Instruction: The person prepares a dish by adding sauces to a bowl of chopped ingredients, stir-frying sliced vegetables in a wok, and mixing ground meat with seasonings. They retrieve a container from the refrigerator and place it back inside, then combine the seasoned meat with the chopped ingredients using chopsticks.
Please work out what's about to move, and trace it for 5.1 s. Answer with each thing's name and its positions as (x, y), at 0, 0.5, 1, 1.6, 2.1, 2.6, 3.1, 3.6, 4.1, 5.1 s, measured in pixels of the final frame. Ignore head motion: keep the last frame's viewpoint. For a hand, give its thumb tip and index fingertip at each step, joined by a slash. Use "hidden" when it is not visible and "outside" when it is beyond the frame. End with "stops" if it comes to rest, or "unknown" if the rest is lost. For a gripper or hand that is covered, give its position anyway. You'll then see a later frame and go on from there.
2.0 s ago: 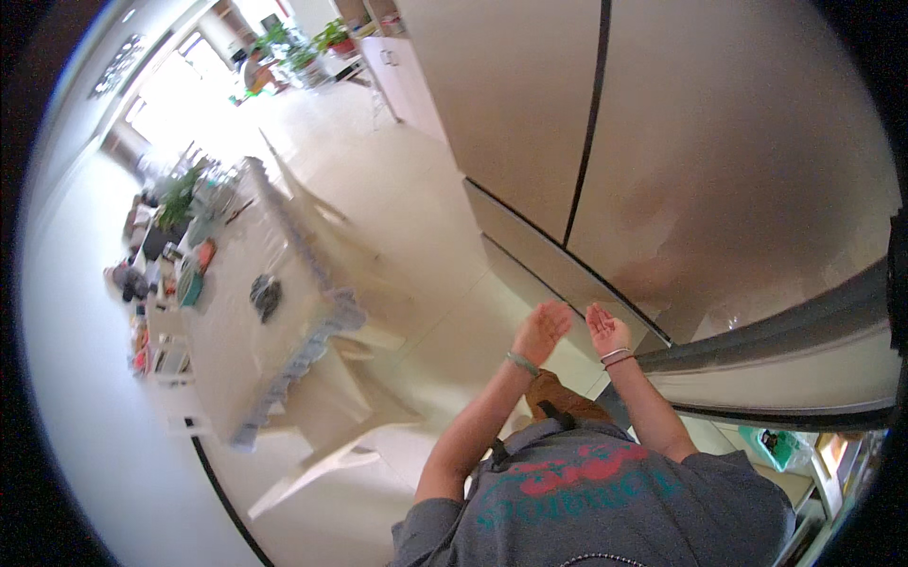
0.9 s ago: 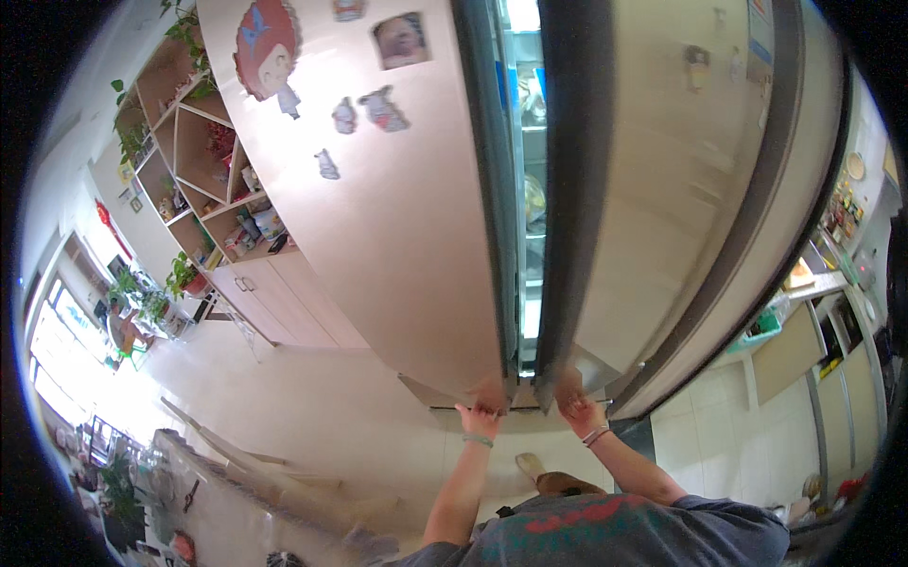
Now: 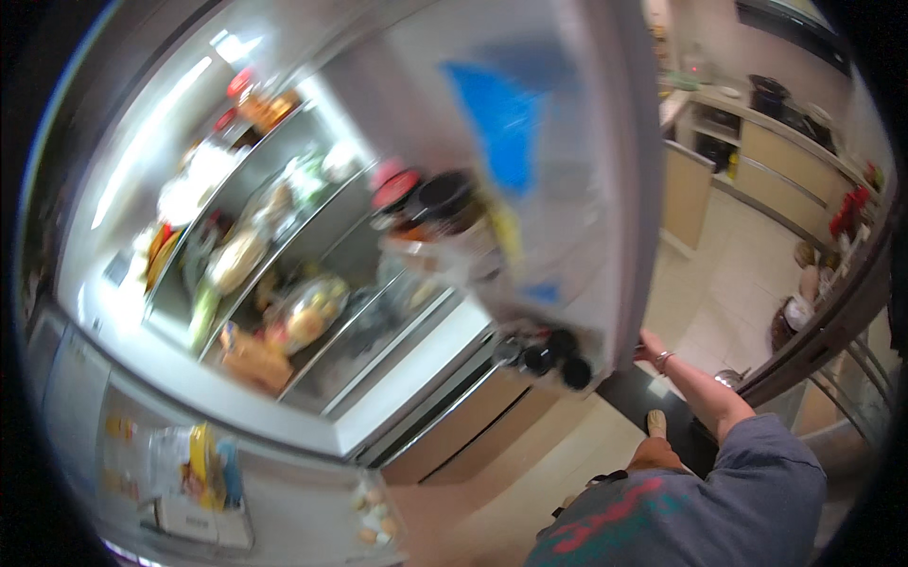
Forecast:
fridge door with jar racks: (525, 198) (497, 208) stops
brown clay jar with white plate lid: hidden (600, 111) (600, 111) (600, 111) (602, 120) (610, 126) (623, 136) (695, 202) (748, 302) (486, 461)
left hand: (373, 533)/(373, 525) (562, 357)/(558, 361) (594, 297)/(593, 306) (613, 193)/(617, 197) (572, 141)/(580, 138) (588, 159)/(588, 153) (621, 171)/(611, 171) (732, 273)/(715, 272) (773, 387)/(755, 397) (438, 526)/(435, 505)
right hand: (635, 327)/(628, 339) (694, 305)/(683, 300) (627, 207)/(613, 196) (646, 138)/(639, 142) (627, 124)/(615, 133) (637, 129)/(627, 137) (626, 133)/(618, 144) (641, 199)/(641, 216) (661, 293)/(680, 306) (535, 389)/(514, 398)

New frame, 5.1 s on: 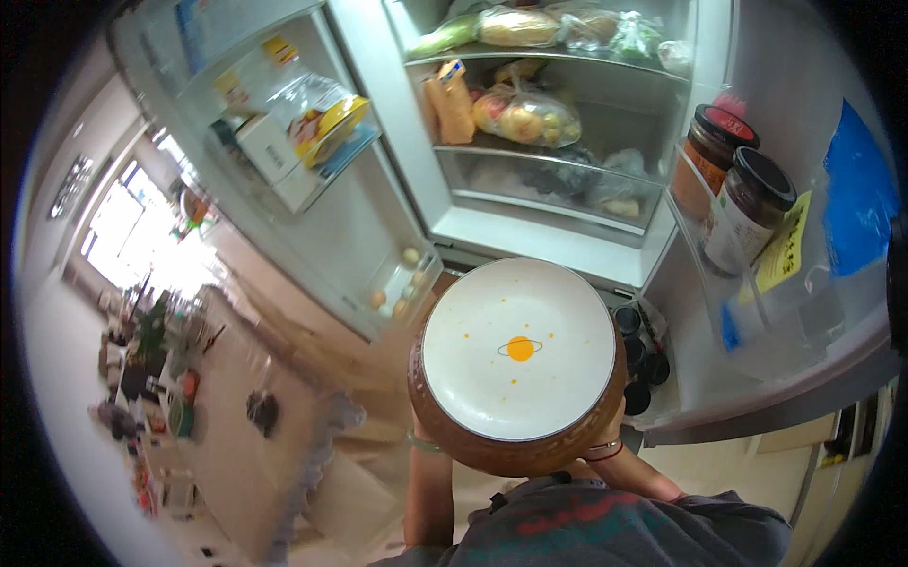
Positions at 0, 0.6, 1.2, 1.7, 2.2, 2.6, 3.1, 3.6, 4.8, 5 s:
brown clay jar with white plate lid: (518, 367) (568, 211) (604, 155) (616, 141) (622, 133) (611, 119) (610, 116) (622, 110) (615, 94) (615, 94)
left hand: (422, 357)/(441, 342) (496, 189)/(517, 189) (553, 139)/(568, 143) (564, 130)/(579, 135) (571, 120)/(589, 119) (561, 122)/(579, 133) (577, 113)/(580, 127) (597, 106)/(589, 115) (553, 222)/(579, 223) (570, 286)/(598, 291)
right hand: (601, 370)/(583, 355) (623, 267)/(622, 258) (660, 198)/(652, 188) (669, 178)/(660, 173) (676, 164)/(667, 155) (616, 157)/(653, 161) (610, 145)/(651, 144) (610, 127)/(659, 136) (630, 257)/(613, 237) (641, 343)/(629, 318)

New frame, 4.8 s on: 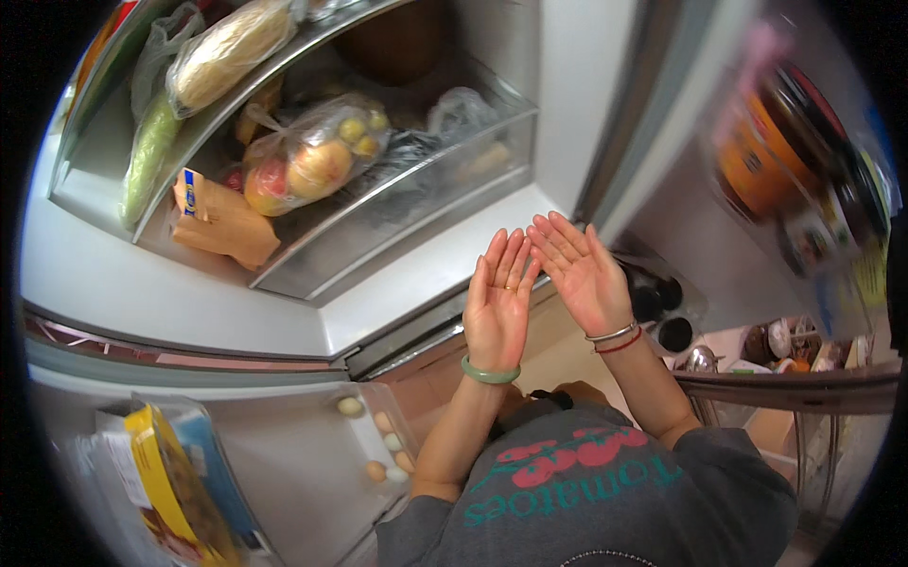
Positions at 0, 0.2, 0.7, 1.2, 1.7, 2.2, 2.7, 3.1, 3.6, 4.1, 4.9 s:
fridge door with cartoon stickers and egg rack: (213, 468) (213, 468) (213, 468) (213, 468) (159, 492) (155, 497) (132, 410) (121, 331) (134, 276) (171, 314) hidden
fridge door with jar racks: (759, 206) (759, 206) (738, 170) (715, 158) (672, 188) (663, 178) (668, 201) (628, 190) (517, 140) (455, 0) hidden
left hand: (479, 259)/(503, 231) (573, 317)/(598, 292) (704, 349)/(720, 336) (516, 470)/(534, 441) (352, 551)/(391, 547) (403, 514)/(439, 534) (431, 477)/(449, 491) (418, 399)/(429, 407) (392, 329)/(400, 341) (468, 314)/(487, 323) (746, 187)/(756, 191)
right hand: (594, 226)/(552, 214) (680, 308)/(650, 294) (787, 293)/(782, 272) (775, 300)/(774, 283) (683, 346)/(711, 320) (627, 364)/(659, 361) (608, 375)/(631, 392) (561, 374)/(586, 389) (465, 338)/(490, 350) (489, 298)/(485, 312) (763, 189)/(757, 178)

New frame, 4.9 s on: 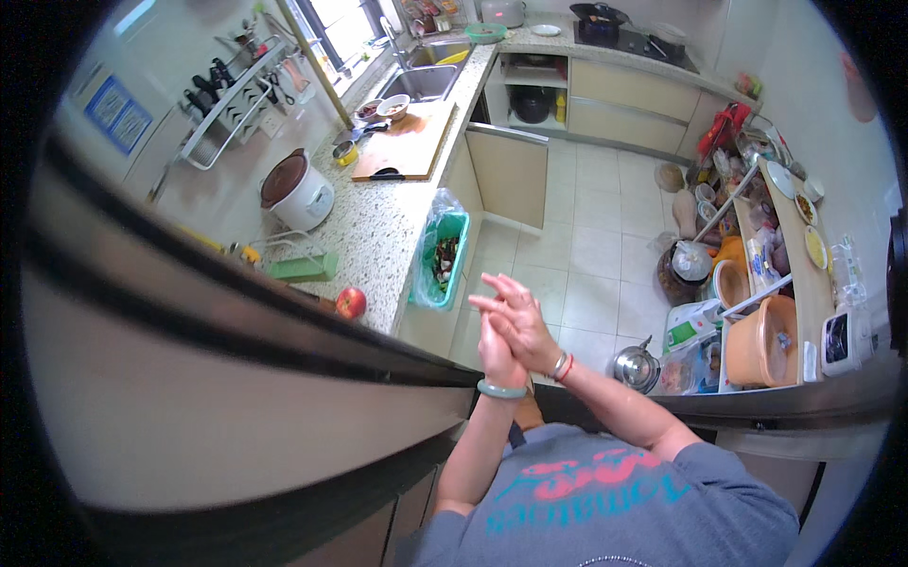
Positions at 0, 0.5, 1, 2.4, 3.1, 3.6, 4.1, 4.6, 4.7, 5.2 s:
pair of wooden chopsticks: hidden hidden hidden (660, 18) (691, 50) (691, 57) (671, 41) (575, 5) (559, 7) (518, 30)
left hand: (481, 306)/(502, 284) (534, 166)/(547, 167) (531, 104)/(536, 107) (595, 44)/(603, 45) (678, 75)/(682, 81) (684, 78)/(686, 80) (665, 73)/(670, 78) (559, 50)/(559, 56) (543, 46)/(542, 52) (502, 47)/(501, 52)
right hand: (490, 318)/(479, 295) (542, 166)/(535, 161) (543, 102)/(536, 98) (599, 43)/(595, 41) (686, 77)/(685, 72) (685, 82)/(683, 79) (676, 56)/(678, 57) (571, 29)/(574, 31) (552, 26)/(555, 32) (501, 39)/(504, 47)

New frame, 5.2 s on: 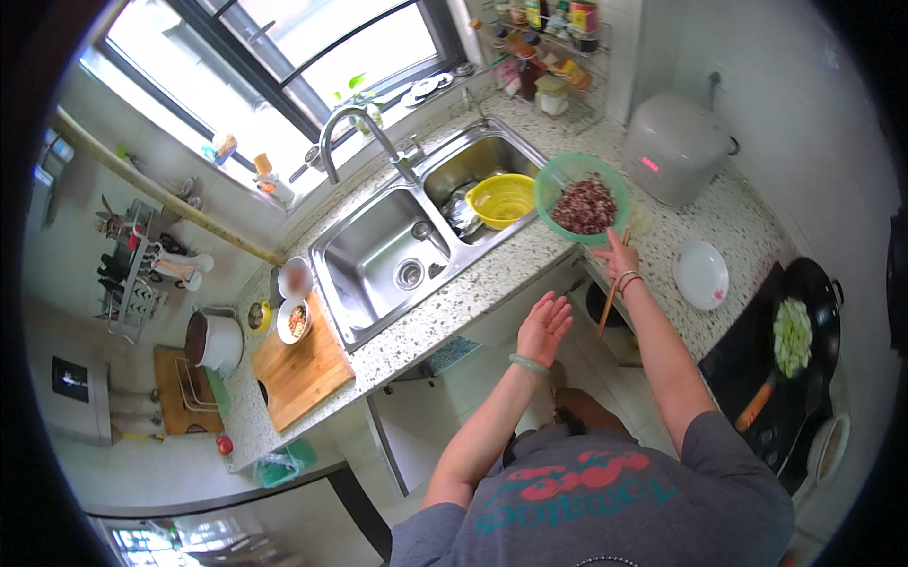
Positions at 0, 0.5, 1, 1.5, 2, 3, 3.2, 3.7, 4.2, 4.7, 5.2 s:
pair of wooden chopsticks: (613, 286) (543, 267) (342, 305) (309, 312) (303, 332) (230, 270) (231, 269) (240, 262) stops
green plastic bowl of minced meat: (583, 198) (503, 204) (338, 276) (314, 292) (317, 345) (309, 356) stops
small white bowl of chopped chili and garlic: (292, 320) (292, 320) (292, 320) (287, 333) (241, 363) (286, 290) (288, 286) (285, 288) stops
left hand: (546, 300)/(551, 292) (467, 288)/(473, 283) (325, 329)/(331, 337) (315, 343)/(313, 343) (267, 378)/(267, 381) (316, 316)/(313, 308) (318, 313)/(316, 306) (314, 316)/(314, 307) (313, 319)/(311, 307) stops
right hand: (609, 227)/(607, 242) (553, 230)/(565, 239) (389, 274)/(394, 276) (358, 285)/(364, 289) (347, 324)/(354, 327) (301, 265)/(307, 266) (300, 267)/(303, 268) (309, 252)/(316, 255) (310, 248)/(314, 252) (303, 245)/(311, 250) (306, 237)/(311, 241)

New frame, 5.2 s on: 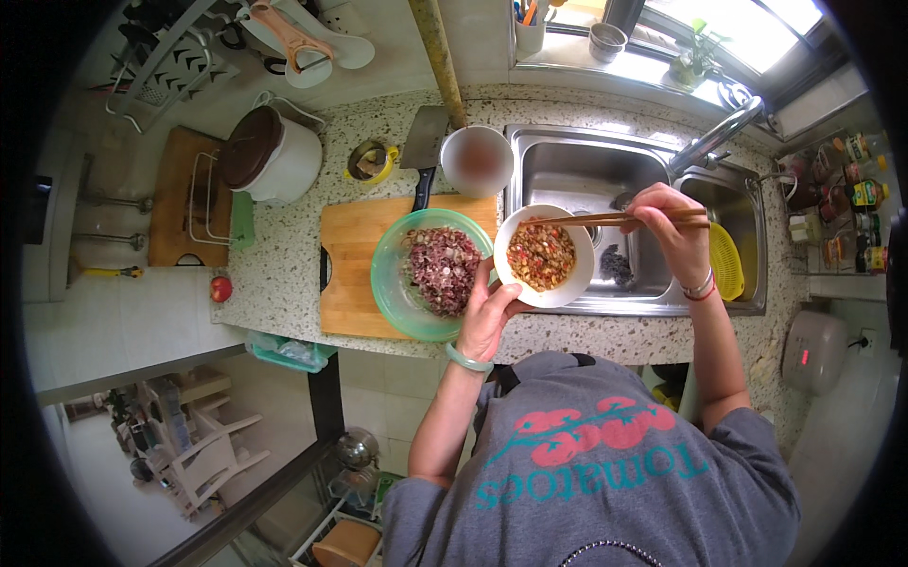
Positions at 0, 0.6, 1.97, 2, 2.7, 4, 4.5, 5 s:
pair of wooden chopsticks: (616, 220) (602, 235) (573, 239) (581, 232) (554, 240) (483, 299) (489, 287) (486, 300)
small white bowl of chopped chili and garlic: (543, 255) (536, 257) (509, 268) (509, 269) (485, 285) (418, 289) (407, 277) (416, 281)
left hand: (515, 285)/(505, 251) (511, 287)/(502, 256) (485, 300)/(478, 270) (485, 300)/(477, 270) (463, 321)/(453, 289) (416, 310)/(385, 299) (418, 306)/(369, 284) (425, 309)/(375, 285)
right hand: (640, 208)/(633, 213) (628, 219)/(622, 226) (595, 231)/(592, 234) (594, 226)/(591, 228) (566, 237)/(564, 236) (495, 298)/(490, 297) (507, 283)/(502, 283) (502, 295)/(500, 297)

